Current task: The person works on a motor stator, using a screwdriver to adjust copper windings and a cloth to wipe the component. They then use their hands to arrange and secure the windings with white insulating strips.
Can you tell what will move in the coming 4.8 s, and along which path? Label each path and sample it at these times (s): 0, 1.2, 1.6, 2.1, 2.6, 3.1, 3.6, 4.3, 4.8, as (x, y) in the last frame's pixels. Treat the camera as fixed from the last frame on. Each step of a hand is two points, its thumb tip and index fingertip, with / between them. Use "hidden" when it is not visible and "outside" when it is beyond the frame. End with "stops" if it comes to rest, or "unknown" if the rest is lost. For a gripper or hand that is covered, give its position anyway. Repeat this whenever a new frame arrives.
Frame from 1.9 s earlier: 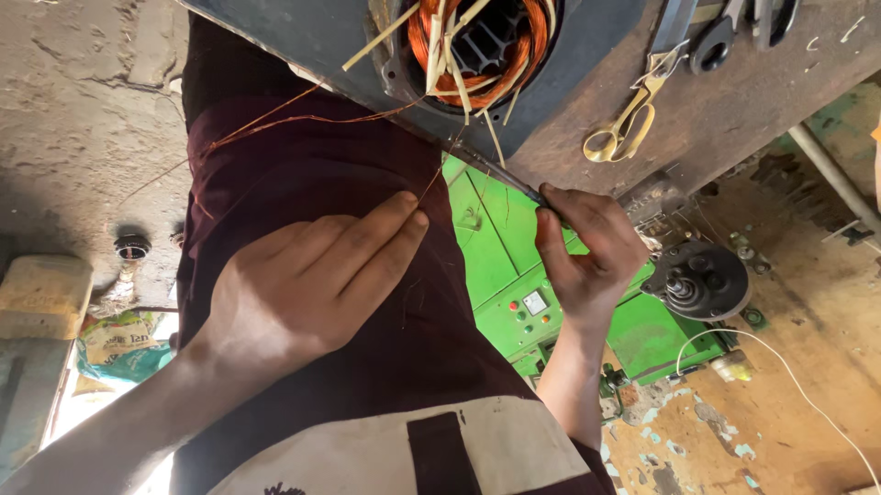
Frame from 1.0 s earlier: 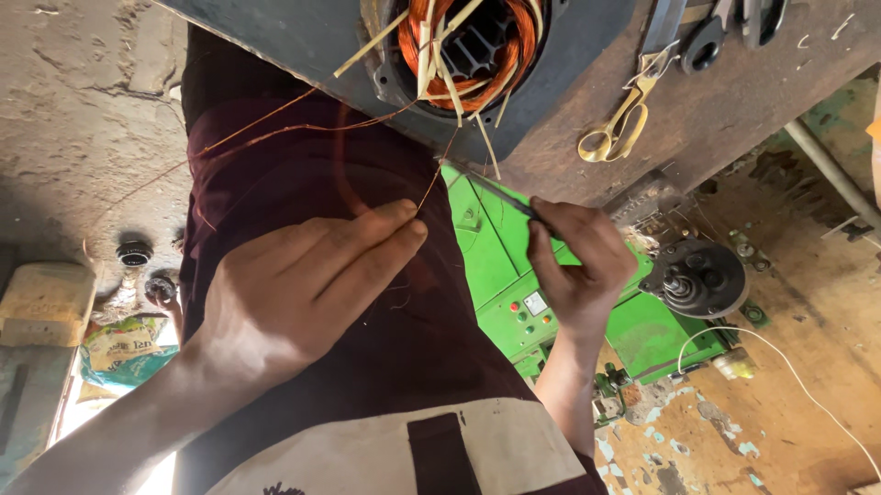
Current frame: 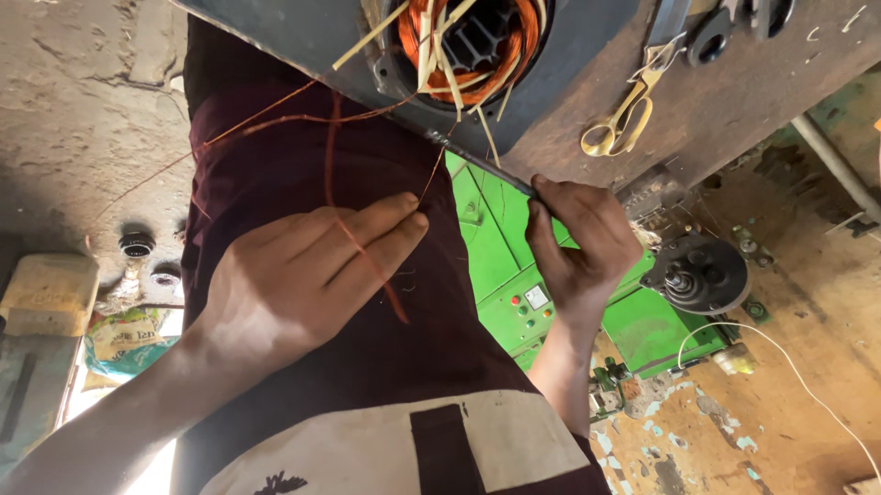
green-handled screwdriver: (509, 179) (456, 190) (486, 205) (463, 194) (489, 219) (497, 181) (493, 208) (688, 172) (593, 93)
right hand: (534, 202)/(544, 180) (500, 215)/(498, 200) (513, 218)/(511, 203) (496, 206)/(512, 201) (515, 237)/(522, 223) (521, 205)/(531, 188) (522, 220)/(532, 208) (651, 198)/(678, 184) (536, 149)/(596, 99)

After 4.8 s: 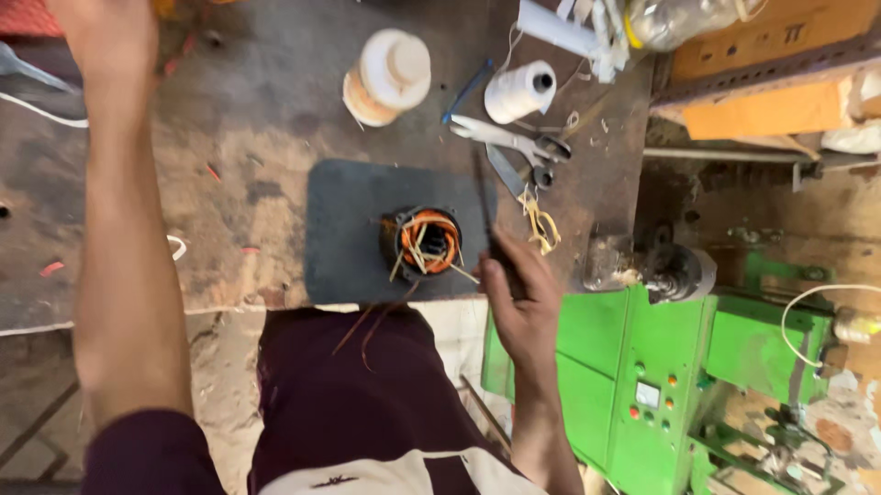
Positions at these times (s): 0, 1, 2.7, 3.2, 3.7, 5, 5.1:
green-handled screwdriver: (491, 231) (182, 141) (541, 200) (522, 189) (503, 178) (506, 188) (511, 192)
orange and red dotted cloth: (27, 16) (57, 13) hidden hidden hidden (313, 210) (318, 211)
right hand: (488, 265)/(494, 232) (264, 130)/(262, 107) (554, 157)/(558, 149) unknown

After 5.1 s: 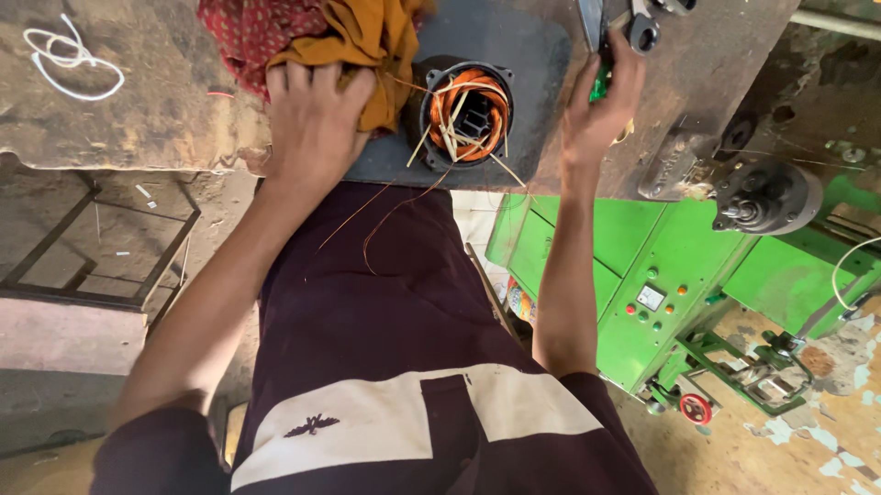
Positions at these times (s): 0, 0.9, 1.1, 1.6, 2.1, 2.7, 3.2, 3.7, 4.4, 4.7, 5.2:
green-handled screwdriver: (603, 58) (624, 78) stops
orange and red dotted cloth: (317, 44) (172, 184) (288, 387) (673, 372) (757, 215) (744, 31) (611, 92) (545, 135) (545, 138) (535, 142) (552, 133)
left hand: (381, 119)/(383, 55) (227, 215)/(130, 170) (365, 364)/(315, 318) (569, 401)/(555, 338) (534, 260)/(525, 207) (543, 219)/(522, 190) (572, 258)/(572, 243) (585, 240)/(572, 247) (587, 245)/(571, 252) (588, 246)/(569, 253) (521, 232)/(466, 220)
right hand: (602, 27)/outside (666, 77)/(688, 55) (619, 254)/(594, 249) (667, 439)/(684, 402) (750, 199)/(818, 183) (822, 67)/(848, 58) (617, 162)/(627, 141) (575, 155)/(543, 153) (559, 199)/(554, 194) (545, 166)/(550, 165) (603, 206)/(600, 206)

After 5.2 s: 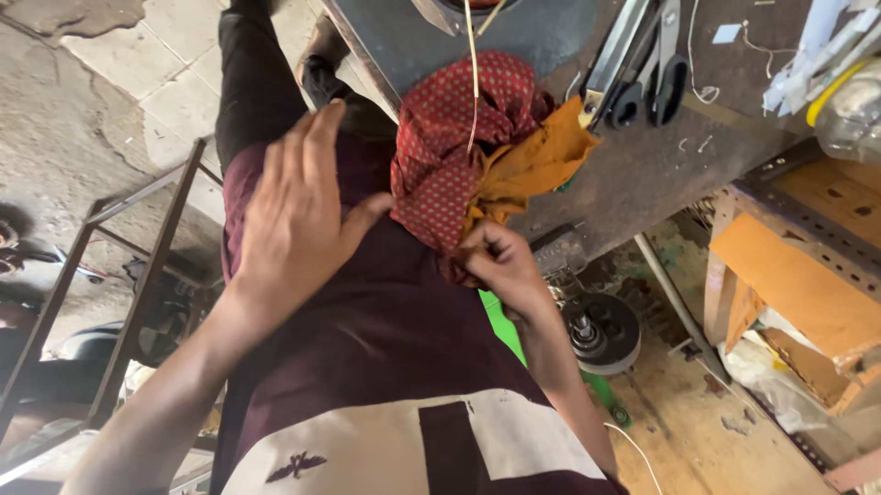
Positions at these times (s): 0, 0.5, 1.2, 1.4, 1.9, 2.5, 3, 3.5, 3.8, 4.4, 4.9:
orange and red dotted cloth: (475, 148) (468, 125) (455, 119) (449, 122) (457, 119) (445, 119) (450, 134) (596, 245) (646, 347) (423, 155) (420, 93)
left hand: (391, 190)/(341, 111) (365, 220)/(360, 205) (396, 231)/(406, 211) (392, 236)/(404, 212) (387, 245)/(395, 224) (382, 245)/(390, 221) (365, 230)/(360, 221) (271, 53)/(260, 3) outside (203, 107)/outside outside
right hand: (465, 253)/(464, 251) (526, 99)/(514, 83) (489, 80)/(475, 62) (478, 86)/(466, 74) (438, 140)/(438, 131) (459, 120)/(455, 106) (431, 217)/(429, 208) (698, 346)/(712, 309) (665, 315)/(708, 282) (444, 267)/(448, 254) (406, 126)/(423, 97)

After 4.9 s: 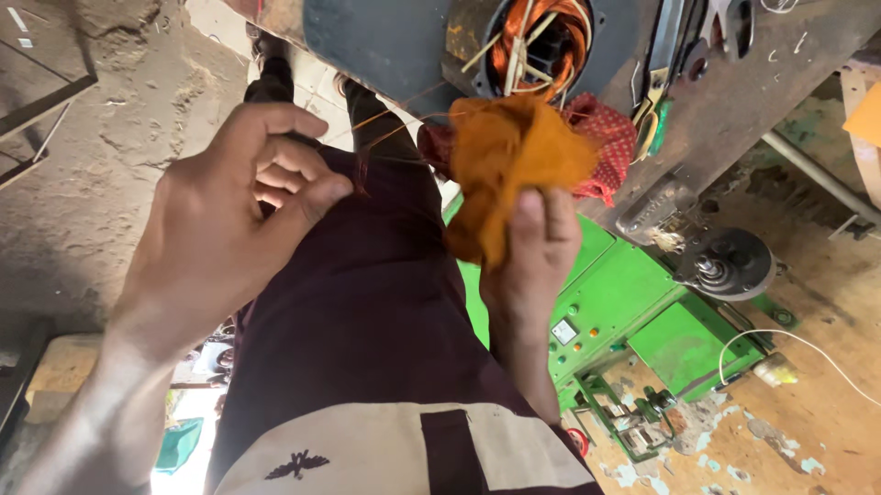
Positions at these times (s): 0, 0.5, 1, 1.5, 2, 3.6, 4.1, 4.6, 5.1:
orange and red dotted cloth: (520, 162) (508, 123) (425, 126) (413, 134) (337, 171) (617, 110) (652, 109) (604, 121) (566, 93)
left hand: (332, 186)/(312, 135) (262, 160)/(257, 154) (225, 133)/(212, 135) (225, 139)/(206, 133) (150, 133)/(139, 135) outside (566, 250)/(589, 170) (498, 288)/(529, 245) (503, 285)/(526, 253)
right hand: (521, 195)/(520, 159) (446, 87)/(456, 60) (337, 126)/(339, 97) (302, 142)/(299, 109) (376, 248)/(380, 222) outside (746, 90)/(692, 60) (612, 152)/(605, 120) (527, 156)/(550, 137)

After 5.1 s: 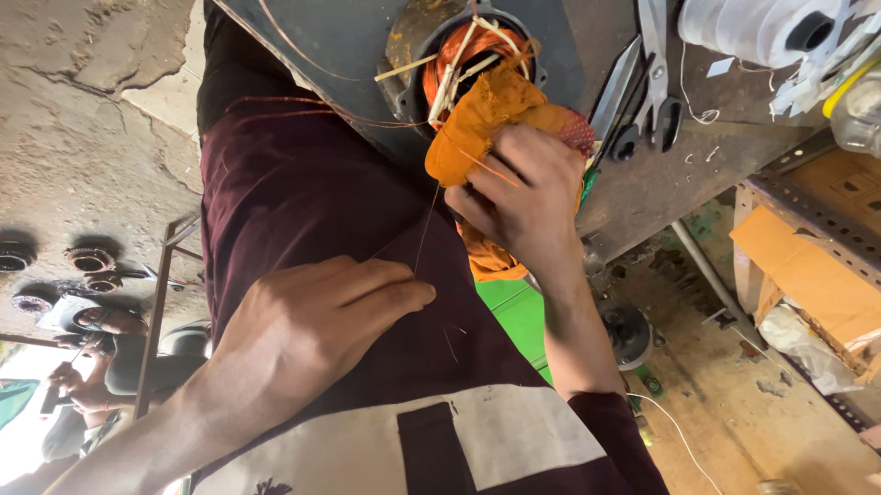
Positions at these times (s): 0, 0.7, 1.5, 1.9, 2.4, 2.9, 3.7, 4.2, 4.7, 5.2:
orange and red dotted cloth: (502, 138) (490, 169) (546, 174) (489, 192) (498, 205) (502, 126) (480, 114) (464, 160) (446, 152) (414, 189)
left hand: (390, 319)/(420, 291) (383, 318)/(413, 285) (367, 315)/(396, 287) (363, 316)/(399, 287) (344, 289)/(385, 257) (311, 144)/(289, 82) (316, 177)/(321, 173) (311, 184)/(315, 180) (304, 201)/(307, 155) (188, 124)/(240, 72)
right hand: (453, 189)/(478, 177) (423, 231)/(456, 215) (569, 195)/(592, 161) (462, 192)/(458, 188) (441, 268)/(435, 259) (447, 177)/(463, 181) (437, 164)/(451, 140) (377, 196)/(404, 179) (361, 208)/(376, 170) (326, 250)/(353, 231)

